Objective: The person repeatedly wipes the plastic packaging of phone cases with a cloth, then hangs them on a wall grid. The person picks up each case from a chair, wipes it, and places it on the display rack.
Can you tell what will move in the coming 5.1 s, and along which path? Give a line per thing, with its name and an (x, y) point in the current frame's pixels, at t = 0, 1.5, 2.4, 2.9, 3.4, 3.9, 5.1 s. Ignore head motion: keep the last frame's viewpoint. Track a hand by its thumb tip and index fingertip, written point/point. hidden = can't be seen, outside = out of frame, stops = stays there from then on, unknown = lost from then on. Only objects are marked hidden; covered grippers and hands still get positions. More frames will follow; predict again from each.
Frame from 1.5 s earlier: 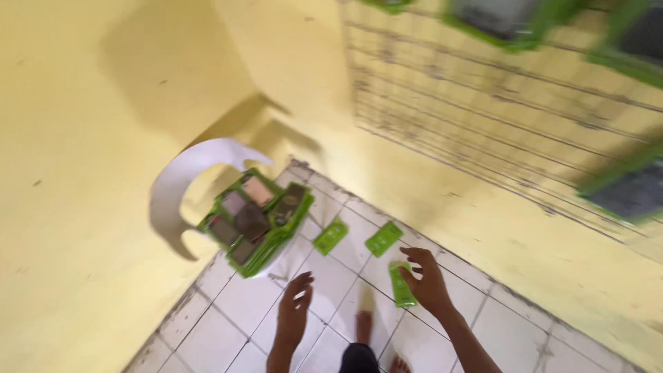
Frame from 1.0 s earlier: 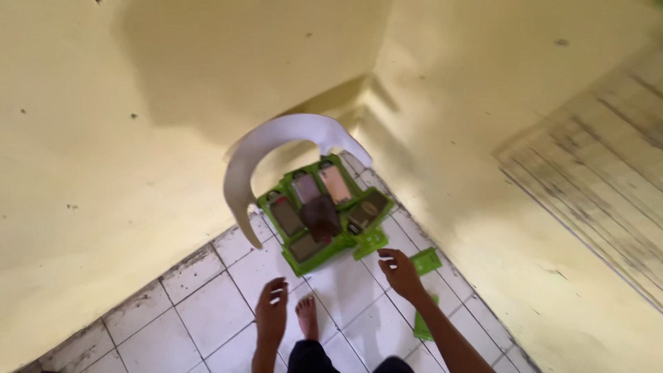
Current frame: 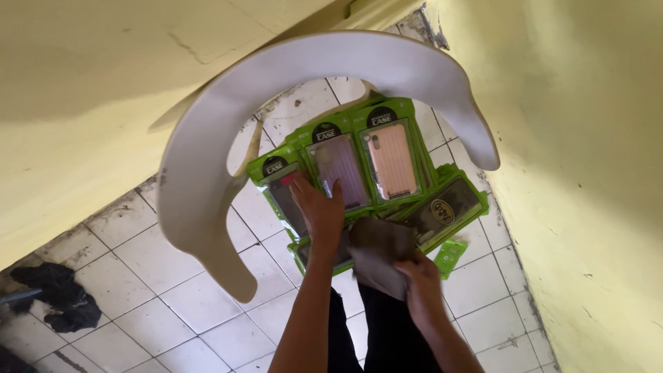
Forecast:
dark brown cloth: (381, 255) outside outside hidden hidden outside (349, 228)
purple phone case in green packaging: (337, 168) outside hidden outside outside outside outside
left hand: (339, 182)/(303, 170) outside unknown
right hand: (398, 264)/(396, 250) outside outside outside unknown

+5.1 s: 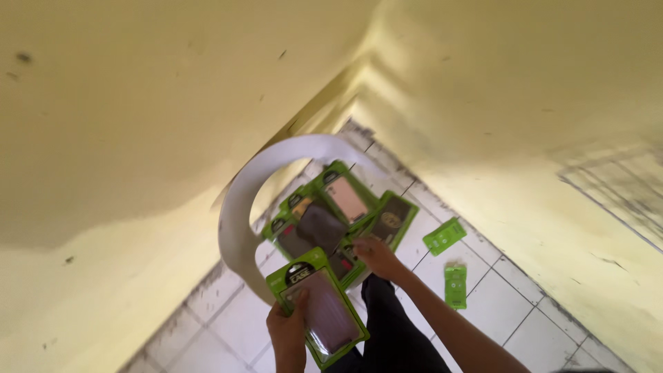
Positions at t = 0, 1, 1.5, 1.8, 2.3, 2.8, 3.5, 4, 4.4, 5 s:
dark brown cloth: (320, 226) (320, 226) (320, 226) (320, 226) (320, 226) (320, 226) (320, 226) (320, 226) (320, 226) (301, 194)
purple phone case in green packaging: (318, 308) outside outside outside outside outside outside hidden hidden hidden
left hand: (304, 295)/(304, 295) outside outside outside outside outside outside/(584, 362) outside (318, 321)/(311, 308) (293, 223)/(274, 219)
right hand: (354, 249)/(352, 242) outside outside outside outside outside outside (454, 367)/(455, 350) (369, 291)/(364, 279) (309, 196)/(310, 179)

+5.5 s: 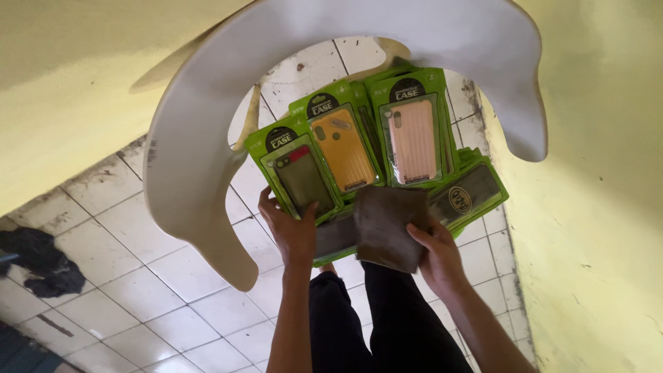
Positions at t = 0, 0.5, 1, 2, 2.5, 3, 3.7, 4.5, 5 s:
dark brown cloth: (391, 227) (447, 353) outside hidden hidden hidden outside (358, 272) (358, 272)
dark phone case with red accent in green packaging: (299, 177) (346, 275) (359, 317) outside outside outside (212, 368) (319, 366) outside
left hand: (316, 207)/(271, 187) outside/(346, 308) outside unknown
right hand: (411, 229)/(409, 212) outside/(482, 342) outside unknown

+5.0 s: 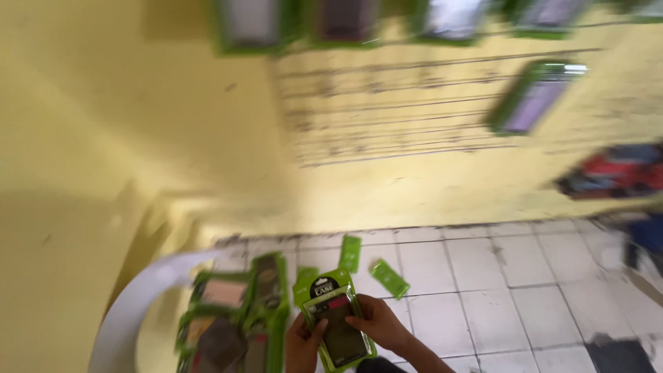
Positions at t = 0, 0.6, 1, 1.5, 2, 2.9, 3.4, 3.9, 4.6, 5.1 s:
dark brown cloth: (221, 345) (221, 345) (221, 345) (221, 345) (221, 345) (221, 345) (221, 345) (221, 345) (301, 256) (345, 257)
dark phone case with red accent in green packaging: (336, 320) (504, 277) (528, 194) (515, 131) (507, 127) (485, 103) (485, 103) hidden hidden hidden
black phone case with oval logo in green packaging: (268, 282) (268, 282) (268, 282) (268, 282) (268, 282) (268, 282) (268, 282) (268, 282) (268, 282) (288, 257)
left hand: (324, 322)/(318, 308) (531, 279)/(526, 265) (580, 188)/(568, 182) (554, 106)/(543, 104) (536, 101)/(525, 106) (509, 241)/(506, 242) (335, 346)/(335, 341) outside (298, 289)/(271, 289) (301, 269)/(273, 266)
right hand: (347, 318)/(344, 308) (549, 289)/(546, 280) (591, 194)/(587, 185) (569, 115)/(566, 112) (552, 107)/(550, 108) (546, 238)/(540, 237) (382, 304)/(379, 304) (275, 331)/(278, 321) (326, 246)/(317, 249) (372, 257)/(365, 254)

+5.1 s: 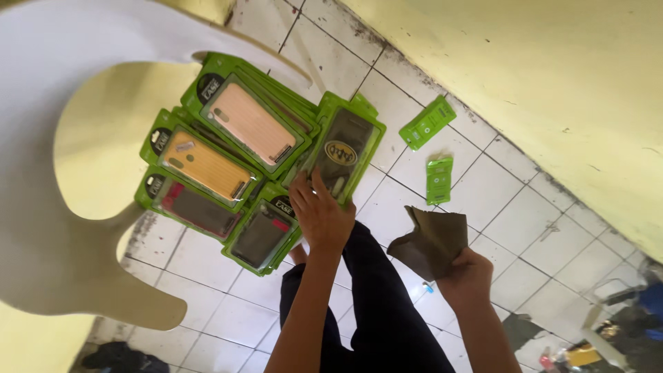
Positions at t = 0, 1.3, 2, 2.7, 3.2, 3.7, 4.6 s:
dark brown cloth: (430, 242) hidden hidden hidden outside (231, 229) (276, 212)
black phone case with oval logo in green packaging: (340, 153) (133, 356) hidden outside outside (222, 352) outside
left hand: (349, 198)/(313, 166) outside/(54, 354) unknown
right hand: (459, 258)/(449, 241) outside outside unknown

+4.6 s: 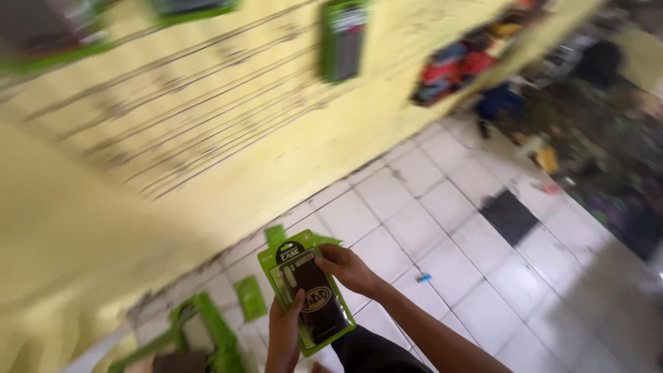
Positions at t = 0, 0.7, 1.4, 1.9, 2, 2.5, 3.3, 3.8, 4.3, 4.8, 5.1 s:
dark brown cloth: (180, 364) (180, 364) (180, 364) (180, 364) (180, 364) (180, 364) (180, 364) (180, 364) (180, 364) (143, 336) (174, 321)
black phone case with oval logo in green packaging: (308, 293) (437, 183) (397, 52) (365, 23) (363, 21) (355, 22) (355, 22) hidden hidden hidden hidden
left hand: (301, 293)/(300, 285) (435, 190)/(415, 177) (390, 67)/(373, 35) (358, 36)/(343, 4) (358, 36)/(343, 7) (356, 48)/(334, 25) (303, 220)/(283, 219) outside outside outside (122, 372)/outside
right hand: (319, 260)/(317, 248) (452, 178)/(444, 167) (409, 55)/(407, 15) (374, 26)/outside (372, 29)/outside (377, 41)/outside (323, 171)/(309, 152) (260, 284)/(239, 275) (174, 322)/(163, 313) (135, 338)/(124, 319) (165, 323)/(165, 316)

